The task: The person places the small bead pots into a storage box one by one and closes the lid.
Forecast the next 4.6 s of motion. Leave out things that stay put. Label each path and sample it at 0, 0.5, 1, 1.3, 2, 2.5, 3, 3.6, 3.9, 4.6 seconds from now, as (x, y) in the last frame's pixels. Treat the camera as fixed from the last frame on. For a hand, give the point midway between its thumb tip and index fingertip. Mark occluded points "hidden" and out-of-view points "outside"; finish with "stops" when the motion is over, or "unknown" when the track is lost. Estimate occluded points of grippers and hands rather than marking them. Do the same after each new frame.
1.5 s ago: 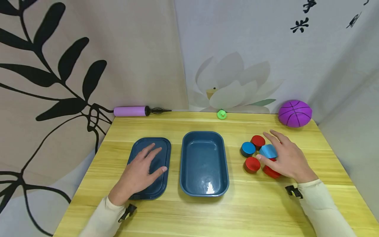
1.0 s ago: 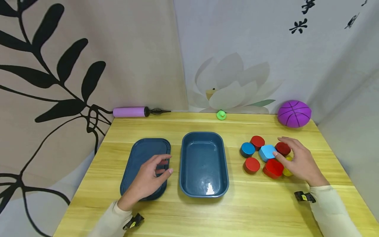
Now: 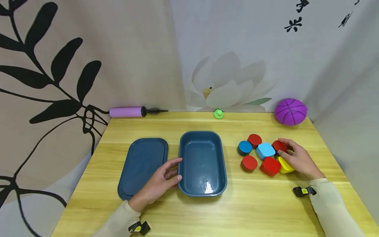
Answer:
round red bead pot: (280, 147) (280, 146) (277, 141) (265, 140) (229, 149) (208, 162) (196, 176) (190, 184) stops
right hand: (274, 145) (276, 142) (274, 138) (261, 138) (224, 147) (202, 161) (189, 177) (183, 186) (185, 180) (202, 160)

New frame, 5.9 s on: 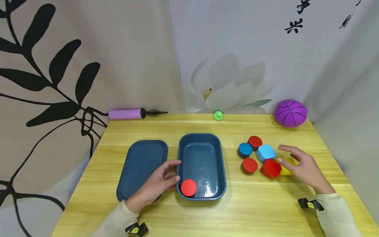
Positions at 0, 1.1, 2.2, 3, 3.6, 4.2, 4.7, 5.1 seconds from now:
square yellow bead pot: (287, 167) (288, 167) (273, 152) (224, 159) (207, 176) (205, 187) stops
right hand: (273, 154) (279, 163) (266, 149) (218, 158) (201, 175) (198, 187) (197, 182) (206, 167)

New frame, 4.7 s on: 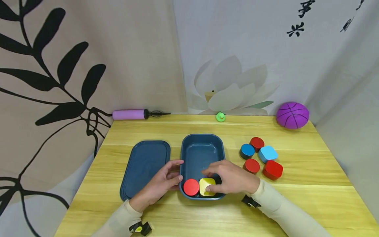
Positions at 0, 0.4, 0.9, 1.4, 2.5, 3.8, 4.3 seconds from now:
square red bead pot: (273, 170) (273, 170) (273, 170) (273, 170) (273, 170) (254, 148) (227, 149)
right hand: (200, 181) (209, 166) (238, 149) (264, 153) (268, 168) (248, 148) (221, 149)

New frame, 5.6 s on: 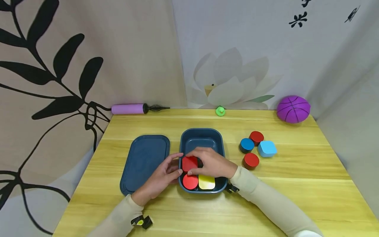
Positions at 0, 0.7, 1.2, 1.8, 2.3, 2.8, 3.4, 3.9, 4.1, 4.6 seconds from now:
square light blue bead pot: (267, 149) (267, 149) (267, 149) (267, 149) (267, 149) (267, 149) (268, 150) (259, 146) (251, 144) (227, 145)
right hand: (183, 165) (184, 163) (197, 152) (231, 139) (258, 139) (263, 147) (265, 149) (255, 146) (247, 144) (223, 144)

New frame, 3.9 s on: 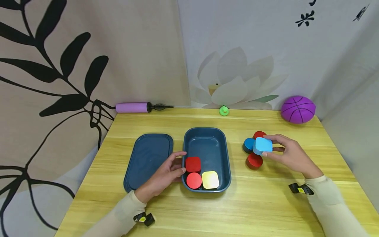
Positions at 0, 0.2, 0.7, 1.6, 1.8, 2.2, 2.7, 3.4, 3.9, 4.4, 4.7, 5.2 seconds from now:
square light blue bead pot: (263, 146) (255, 144) (231, 145) (208, 160) (208, 163) stops
right hand: (259, 146) (251, 144) (227, 144) (203, 161) (202, 164) (202, 164) (209, 155) (236, 137) (251, 135) (256, 137) (256, 136) (254, 131)

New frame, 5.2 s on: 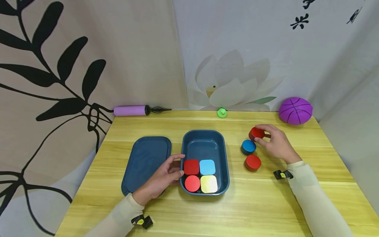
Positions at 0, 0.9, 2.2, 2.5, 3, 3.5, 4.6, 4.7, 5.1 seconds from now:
round red bead pot: (256, 134) (226, 132) (193, 150) stops
right hand: (252, 133) (221, 131) (187, 150) (186, 152) (188, 151) (202, 143) (243, 150) (244, 152) (244, 158)

